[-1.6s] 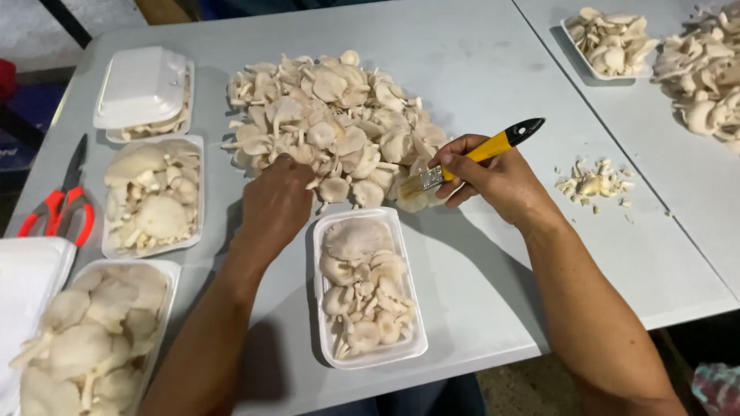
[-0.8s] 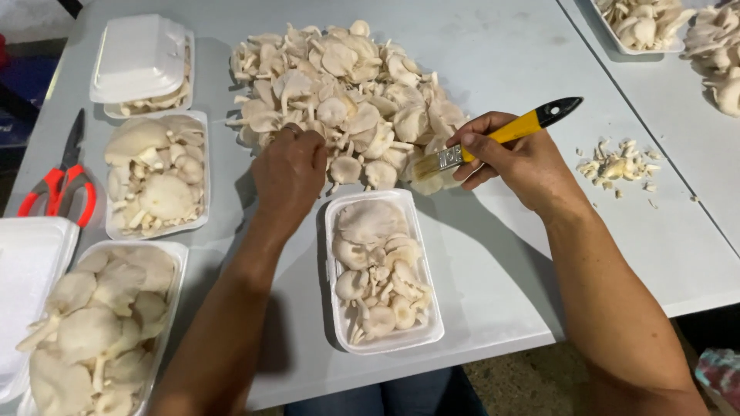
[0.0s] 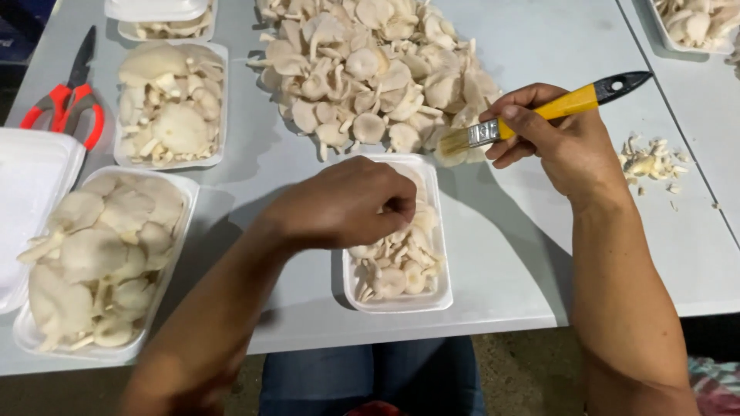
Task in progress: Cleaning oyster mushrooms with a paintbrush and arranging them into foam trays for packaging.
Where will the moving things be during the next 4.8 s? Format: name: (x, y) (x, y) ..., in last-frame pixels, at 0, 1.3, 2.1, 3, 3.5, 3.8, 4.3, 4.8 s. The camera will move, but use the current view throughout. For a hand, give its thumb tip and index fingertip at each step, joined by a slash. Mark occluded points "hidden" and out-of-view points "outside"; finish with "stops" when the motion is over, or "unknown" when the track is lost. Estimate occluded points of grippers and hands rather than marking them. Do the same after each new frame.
yellow-handled paintbrush: (541, 113) (540, 114) (494, 136) (576, 99) (614, 84) (609, 87) (589, 92) (543, 109)
small oval-capped oyster mushroom: hidden hidden (374, 131) (420, 161) (426, 193) (426, 199) (421, 194) (421, 194)
left hand: (393, 215)/(387, 232) (344, 111)/(334, 86) (385, 118)/(385, 116) (424, 154)/(441, 165) (436, 183)/(440, 204) (431, 193)/(435, 202) (386, 114)/(407, 113) (335, 52)/(347, 33)
right hand: (503, 105)/(495, 112) (501, 106)/(494, 115) (472, 140)/(454, 124) (540, 91)/(525, 86) (575, 73)/(562, 69) (571, 76)/(558, 73) (554, 88)/(540, 79) (508, 110)/(498, 100)

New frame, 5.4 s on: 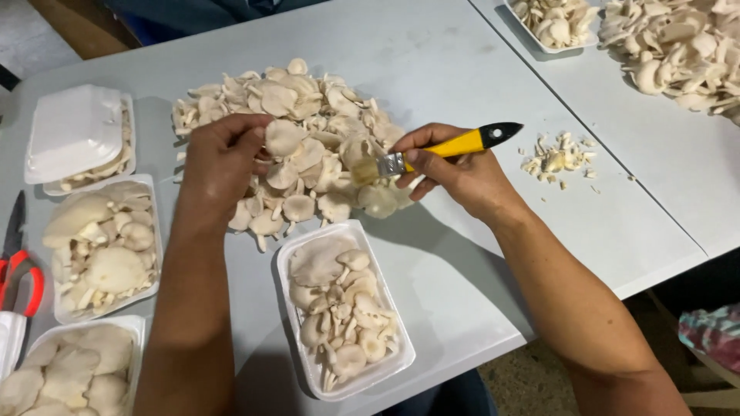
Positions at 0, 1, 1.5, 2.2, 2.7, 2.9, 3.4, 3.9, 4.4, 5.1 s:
yellow-handled paintbrush: (437, 151) (457, 138) (451, 142) (455, 139) (454, 143) (454, 143) (419, 186) (425, 176) stops
broad-capped oyster mushroom: (282, 138) (331, 175) (335, 257) (305, 256) (314, 306) (314, 301) (310, 305) stops
round dimpled oyster mushroom: hidden hidden hidden hidden hidden hidden hidden hidden (246, 147) (331, 268)
left hand: (257, 132)/(268, 120) (325, 177)/(325, 176) (319, 251)/(325, 227) (297, 285)/(301, 248) (317, 312)/(310, 299) (323, 315)/(317, 305) (291, 281)/(297, 265) (290, 150)/(296, 144) (246, 163)/(251, 131) (334, 272)/(348, 253)
right hand: (407, 159)/(396, 151) (431, 141)/(418, 129) (418, 142)/(408, 138) (421, 139)/(413, 137) (419, 144)/(410, 142) (419, 147)/(409, 142) (383, 199)/(374, 195) (392, 187)/(385, 184) (389, 184)/(381, 178) (385, 186)/(377, 178)

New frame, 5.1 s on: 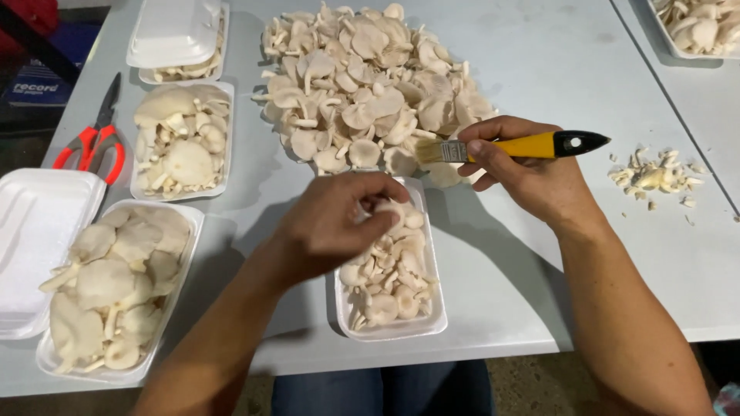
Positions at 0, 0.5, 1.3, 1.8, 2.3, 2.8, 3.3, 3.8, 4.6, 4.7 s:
yellow-handled paintbrush: (511, 148) (512, 147) (516, 146) (506, 150) (517, 141) (520, 144) (516, 153) (509, 188) (507, 175) (509, 173)
white foam tray of small mushrooms: (390, 260) (390, 260) (390, 260) (390, 260) (390, 260) (390, 260) (389, 256) (399, 298) (399, 282) (399, 282)
round dimpled oyster mushroom: (390, 215) (386, 256) (397, 289) stops
small thin oyster mushroom: hidden hidden hidden hidden hidden (380, 284) (371, 324) stops
left hand: (392, 219)/(409, 205) (388, 241)/(393, 248) (356, 91)/(365, 90) (349, 97)/(359, 100) (358, 93)/(352, 120) (384, 283)/(382, 284) (336, 281)/(322, 249) (346, 328)/(340, 283) (363, 185)/(371, 196) (358, 182)/(366, 193)
right hand: (467, 147)/(459, 138) (471, 143)/(461, 142) (471, 143)/(465, 141) (468, 147)/(459, 145) (474, 138)/(467, 137) (475, 140)/(467, 139) (475, 157)/(465, 161) (470, 206)/(466, 206) (465, 190)/(462, 194) (467, 189)/(465, 193)

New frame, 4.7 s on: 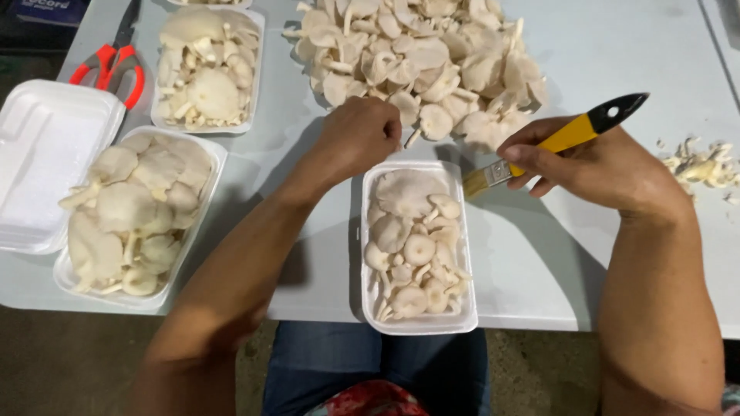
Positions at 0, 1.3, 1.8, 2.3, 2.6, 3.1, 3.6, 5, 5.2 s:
yellow-handled paintbrush: (555, 143) (555, 162) (561, 163) (561, 168) (556, 170) (554, 168) (541, 173) (602, 125) (594, 114)
tiny oyster mushroom: (401, 154) (380, 261) (372, 263) (376, 274) (379, 276) hidden hidden hidden hidden
small pale oyster mushroom: hidden hidden hidden hidden hidden hidden hidden (369, 86) (413, 101)
left hand: (385, 139)/(392, 151) (385, 285)/(373, 251) (371, 285)/(372, 244) (366, 281)/(372, 268) (375, 288)/(374, 268) (379, 280)/(374, 289) (366, 280)/(361, 246) (352, 87)/(372, 67) (405, 107)/(411, 93)
right hand: (506, 155)/(500, 160) (499, 181)/(497, 195) (504, 181)/(500, 198) (504, 188)/(507, 204) (501, 191)/(500, 203) (500, 189)/(500, 204) (503, 197)/(500, 214) (552, 124)/(539, 137) (562, 108)/(542, 93)

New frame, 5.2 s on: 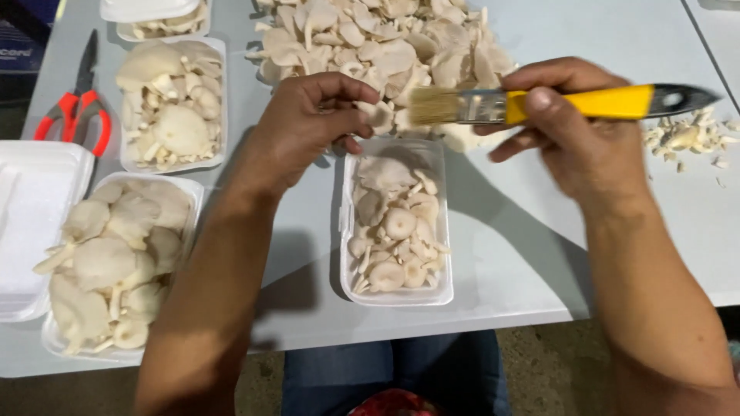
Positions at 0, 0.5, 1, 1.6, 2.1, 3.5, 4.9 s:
yellow-handled paintbrush: (563, 104) (574, 96) (628, 72) (613, 76) (604, 81) (579, 88) (586, 81)
small pale oyster mushroom: (375, 117) (401, 113) (390, 251) (368, 248) (363, 254) (363, 254) hidden
round cupped oyster mushroom: (375, 115) (375, 115) (375, 115) (375, 115) (375, 115) (379, 111) (384, 266)
left hand: (373, 118)/(377, 102) (395, 122)/(399, 102) (380, 251)/(382, 236) (356, 252)/(357, 235) (346, 251)/(351, 228) (368, 110)/(363, 113) (365, 253)/(371, 254)
right hand: (529, 102)/(507, 88) (542, 84)/(522, 75) (594, 48)/(572, 54) (586, 52)/(567, 57) (569, 59)/(546, 64) (534, 86)/(520, 70) (544, 80)/(530, 67)

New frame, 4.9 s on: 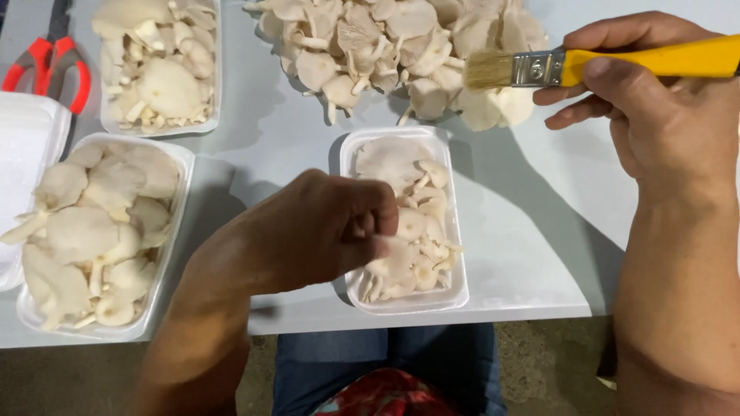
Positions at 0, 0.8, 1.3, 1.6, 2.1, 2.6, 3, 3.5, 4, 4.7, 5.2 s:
yellow-handled paintbrush: (636, 62) (627, 62) (626, 63) (618, 69) (629, 68) (623, 68) (624, 68) (628, 68) (552, 97) (632, 61) (632, 72)
smooth cream oyster mushroom: hidden hidden hidden hidden hidden hidden (359, 69) (365, 71) (391, 73) (425, 105) (448, 271)
left hand: (373, 241)/(380, 243) (379, 242)/(362, 226) (416, 272)/(435, 245) (415, 292)/(391, 292) (435, 249)/(420, 256) (394, 86)/(414, 57) (351, 73)/(356, 76) (349, 68)/(351, 57) (388, 85)/(388, 69) (417, 116)/(416, 106) (440, 288)/(439, 290)
right hand: (587, 58)/(573, 41) (595, 52)/(576, 37) (593, 56)/(573, 43) (594, 65)/(574, 48) (587, 63)/(569, 46) (564, 72)/(553, 59) (563, 73)/(553, 61) (569, 74)/(557, 57) (506, 105)/(493, 73) (578, 46)/(571, 32) (571, 62)/(557, 42)

